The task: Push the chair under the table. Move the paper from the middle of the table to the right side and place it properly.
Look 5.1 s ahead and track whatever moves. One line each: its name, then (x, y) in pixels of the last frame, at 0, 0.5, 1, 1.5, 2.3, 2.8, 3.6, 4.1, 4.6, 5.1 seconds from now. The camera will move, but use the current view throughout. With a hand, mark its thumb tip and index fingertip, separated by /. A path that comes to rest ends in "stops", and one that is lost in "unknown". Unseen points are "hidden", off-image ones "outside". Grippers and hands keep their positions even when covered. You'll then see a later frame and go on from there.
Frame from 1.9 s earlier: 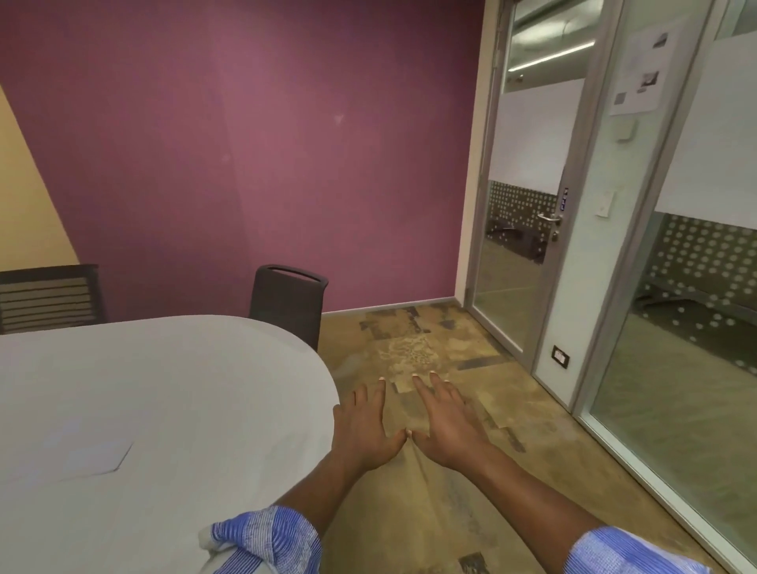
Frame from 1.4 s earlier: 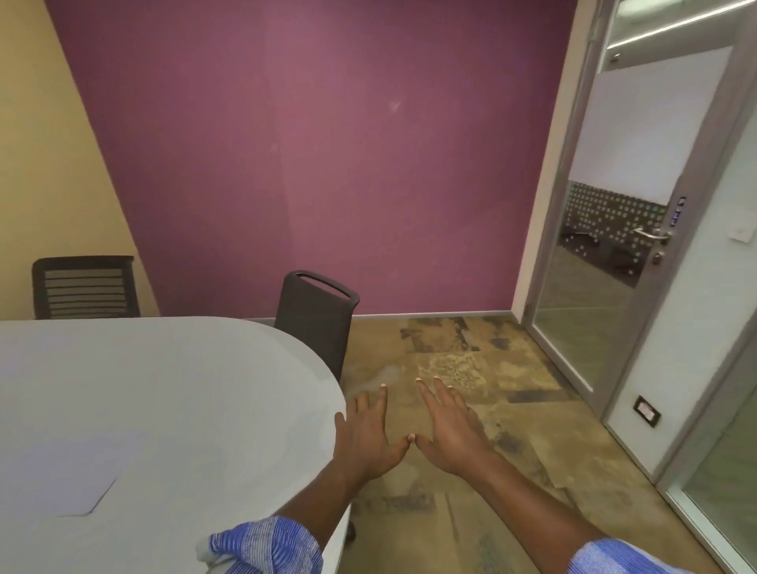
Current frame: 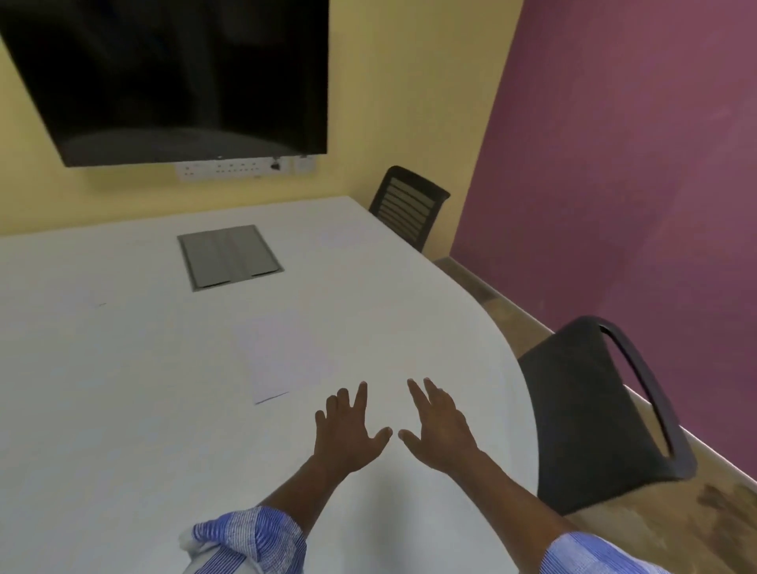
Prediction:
white paper sheet: (282, 355) (282, 355) (282, 355) (277, 360) (278, 318) (290, 306) (391, 347) (435, 366) (450, 392) (450, 393)
left hand: (389, 425)/(360, 379) (315, 408)/(275, 390) (286, 380)/(248, 389) (267, 368)/(244, 382) (249, 330)/(251, 329) (265, 341)/(264, 339) (326, 345)/(280, 329) (381, 356)/(373, 367) (408, 379)/(406, 384) (412, 395)/(398, 384)
right hand: (400, 427)/(415, 376) (331, 402)/(335, 361) (319, 384)/(320, 363) (312, 385)/(314, 369) (318, 338)/(329, 337) (330, 330)/(314, 348) (427, 337)/(424, 332) (498, 343)/(491, 342) (502, 393)/(503, 404) (500, 398)/(506, 386)

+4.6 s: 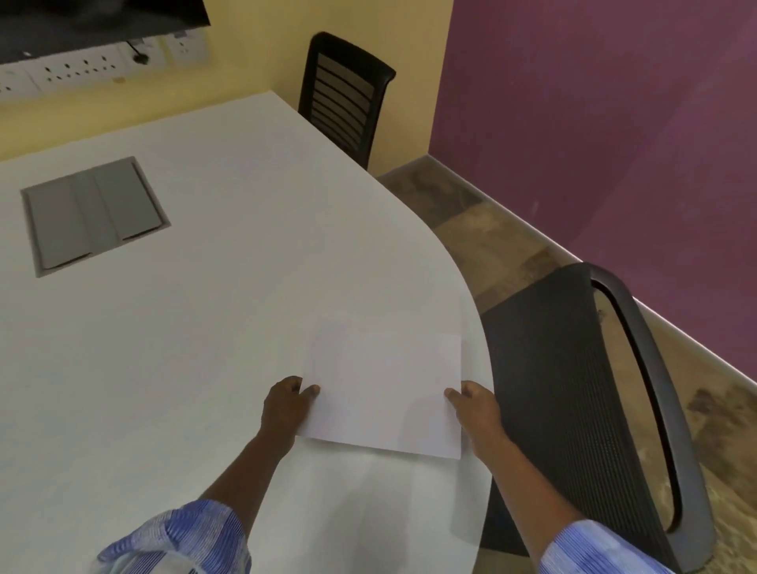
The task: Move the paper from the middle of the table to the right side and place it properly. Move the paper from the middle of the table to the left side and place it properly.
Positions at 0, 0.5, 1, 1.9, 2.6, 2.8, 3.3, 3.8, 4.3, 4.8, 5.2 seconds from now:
white paper sheet: (382, 388) (388, 381) (390, 379) (390, 381) (394, 369) stops
white paper sheet: (124, 373) (124, 373) (124, 373) (124, 373) (124, 373) (124, 373) (129, 357) (122, 352) (58, 316) (23, 415) (105, 414)
left hand: (315, 388)/(308, 401) (329, 399)/(313, 383) (334, 401)/(322, 369) (343, 406)/(319, 367) (167, 430)/(130, 426) (138, 418)/(101, 428) (114, 398)/(100, 419) (125, 389)/(121, 401) (84, 354)/(73, 358) outside outside
right hand: (448, 390)/(451, 403) (448, 390)/(459, 369) (435, 400)/(451, 380) (429, 406)/(451, 377) (256, 402)/(269, 358) (208, 408)/(220, 367) (183, 410)/(196, 371) (185, 407)/(195, 368) (169, 375)/(191, 335) (197, 311)/(252, 282) (212, 336)/(216, 334)

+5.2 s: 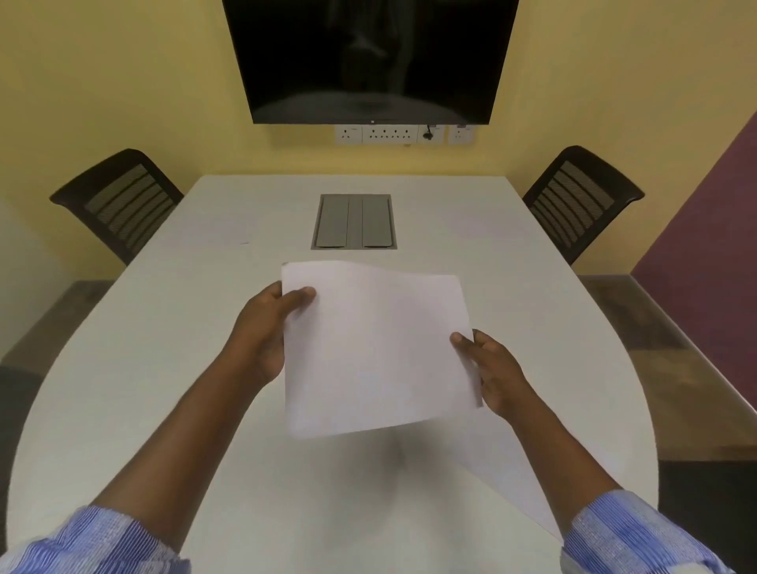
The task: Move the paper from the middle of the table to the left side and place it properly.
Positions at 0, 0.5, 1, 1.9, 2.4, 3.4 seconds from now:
white paper sheet: (378, 348) (292, 358) (188, 376) (143, 414) (137, 415) (146, 413)
left hand: (313, 292)/(316, 283) (220, 363)/(224, 354) (113, 390)/(113, 394) (93, 441)/(67, 428) (97, 447)/(73, 427) (107, 463)/(87, 434)
right hand: (451, 335)/(446, 336) (355, 337)/(357, 336) (252, 349)/(251, 348) (193, 382)/(213, 359) (191, 409)/(207, 376) (198, 422)/(209, 390)

